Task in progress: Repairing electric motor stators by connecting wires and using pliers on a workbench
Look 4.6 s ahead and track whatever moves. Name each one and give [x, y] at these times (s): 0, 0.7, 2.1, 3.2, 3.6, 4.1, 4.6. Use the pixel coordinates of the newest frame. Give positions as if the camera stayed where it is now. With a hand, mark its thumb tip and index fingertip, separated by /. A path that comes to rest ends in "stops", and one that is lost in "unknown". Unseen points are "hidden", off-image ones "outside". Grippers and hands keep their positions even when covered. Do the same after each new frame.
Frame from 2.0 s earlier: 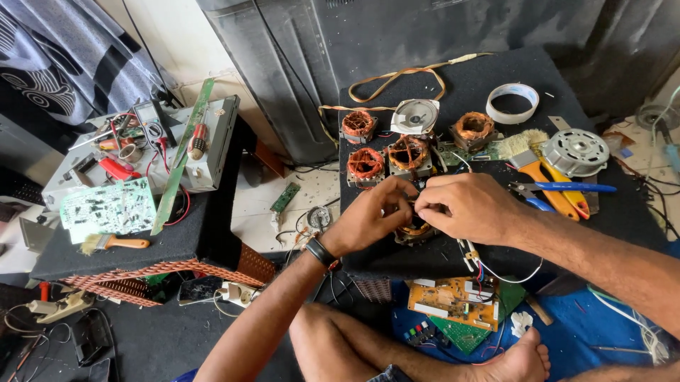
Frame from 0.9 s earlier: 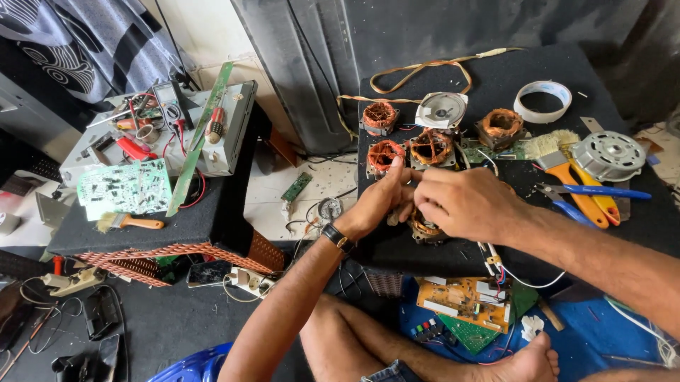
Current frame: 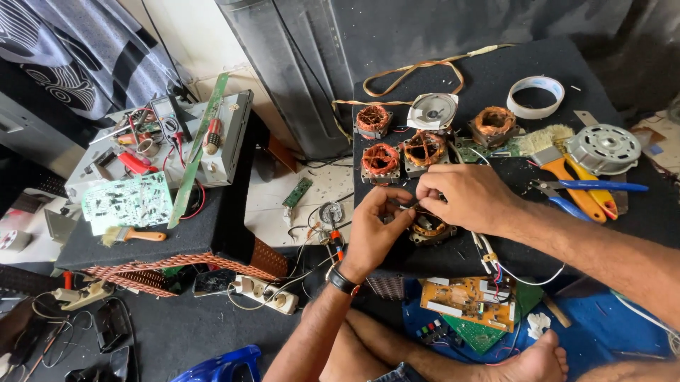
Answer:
left hand: [411, 212]/[410, 197] [415, 216]/[415, 209] [425, 216]/[419, 220] [423, 214]/[418, 204] [421, 211]/[415, 204] [416, 209]/[412, 208] [419, 209]/[412, 211]
right hand: [423, 195]/[430, 203] [429, 206]/[435, 220] [422, 206]/[434, 214] [423, 198]/[441, 214] [423, 196]/[439, 206] [427, 200]/[433, 208] [437, 211]/[443, 218]

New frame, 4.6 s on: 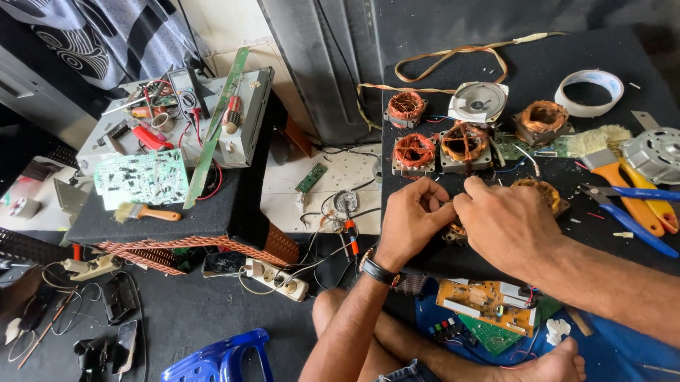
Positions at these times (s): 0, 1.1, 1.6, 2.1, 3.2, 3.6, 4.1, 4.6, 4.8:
left hand: [453, 205]/[446, 207] [452, 212]/[449, 213] [458, 209]/[451, 208] [449, 195]/[449, 191] [430, 189]/[424, 196] [428, 189]/[423, 197] [429, 189]/[424, 196] [432, 192]/[425, 197] [435, 193]/[430, 194]
right hand: [471, 208]/[477, 217] [457, 202]/[458, 209] [460, 199]/[457, 206] [460, 203]/[461, 209] [455, 196]/[467, 211] [455, 201]/[468, 219] [460, 202]/[465, 211] [452, 206]/[467, 213] [466, 205]/[466, 209]

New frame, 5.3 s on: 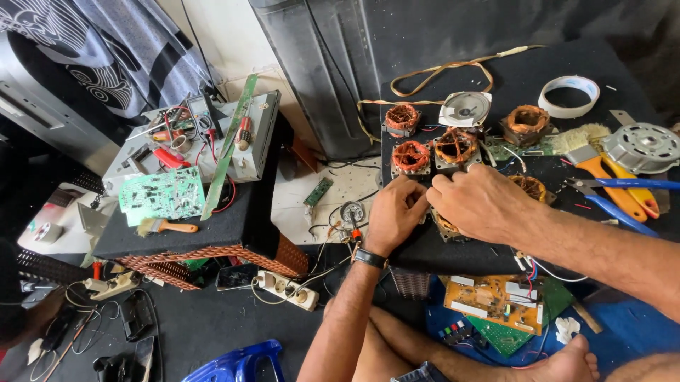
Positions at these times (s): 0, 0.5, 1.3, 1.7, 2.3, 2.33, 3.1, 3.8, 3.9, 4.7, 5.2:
white lead wire: [563, 279] [563, 279] [563, 279] [563, 279] [563, 279] [563, 279] [563, 279] [563, 279] [563, 279] [555, 258] [550, 246]
left hand: [432, 194]/[425, 197] [431, 197]/[427, 197] [438, 206]/[437, 200] [441, 203]/[444, 192] [438, 198]/[442, 195] [440, 201]/[443, 196] [444, 195]/[443, 195] [552, 122]/[560, 125] [577, 137]/[583, 142] [567, 167]/[566, 172] [561, 166]/[557, 172]
right hand: [448, 196]/[451, 203] [451, 198]/[453, 208] [448, 201]/[458, 213] [447, 202]/[456, 213] [450, 210]/[454, 214] [450, 211]/[454, 214] [452, 202]/[455, 210] [544, 173]/[537, 172] [541, 200]/[535, 196] [525, 271]/[558, 261] [543, 254]/[571, 258]

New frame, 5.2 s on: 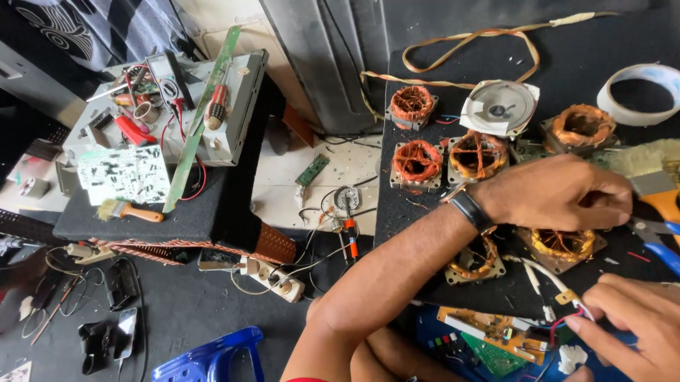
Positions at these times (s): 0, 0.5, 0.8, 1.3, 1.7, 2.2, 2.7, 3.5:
white lead wire: [582, 309] [591, 315] [597, 325] [599, 336] stops
left hand: [626, 219]/[615, 222] [627, 219]/[613, 227] [629, 223]/[619, 227] [633, 227]/[621, 234] [623, 225]/[610, 230] [619, 226]/[605, 229] [624, 233]/[616, 236] [624, 227]/[617, 227]
right hand: [570, 316]/[606, 329] [582, 316]/[612, 330] [601, 331]/[616, 343] outside outside outside outside outside

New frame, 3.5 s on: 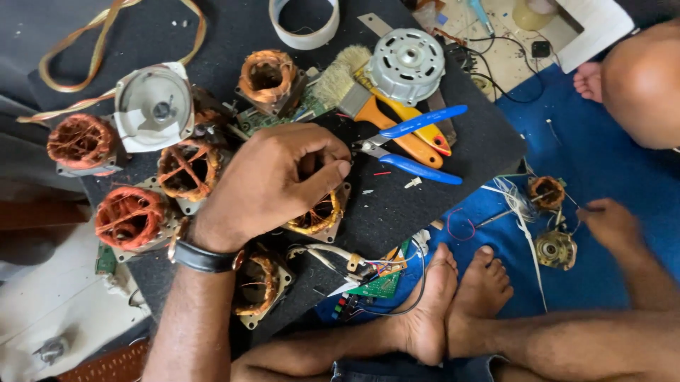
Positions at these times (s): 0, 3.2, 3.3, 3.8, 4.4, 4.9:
left hand: [348, 165]/[348, 165] [69, 277]/[72, 283] [80, 274]/[76, 283] [40, 280]/[62, 281] outside outside

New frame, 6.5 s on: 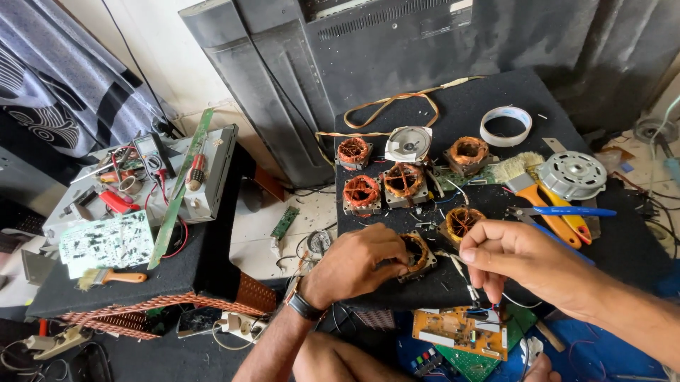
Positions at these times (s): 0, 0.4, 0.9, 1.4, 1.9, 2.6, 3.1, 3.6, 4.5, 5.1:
copper-wound motor stator: [413, 255] [409, 257] [408, 253] [408, 256] [409, 254] [398, 251] [388, 254] [393, 254] [401, 253] [401, 251]
left hand: [408, 266]/[404, 264] [423, 268]/[412, 268] [410, 257]/[412, 259] [409, 261]/[412, 259] [410, 264]/[414, 259] [409, 266]/[407, 265] [400, 265]/[401, 267] [403, 255]/[404, 257] [412, 276]/[413, 275] [419, 270]/[412, 267]
right hand: [462, 256]/[463, 267] [463, 253]/[462, 261] [453, 269]/[453, 279] [436, 273]/[445, 289] [433, 271]/[444, 289] [418, 263]/[432, 271] [425, 281]/[437, 286] [421, 279]/[424, 277] [424, 258]/[422, 273] [424, 268]/[427, 286]

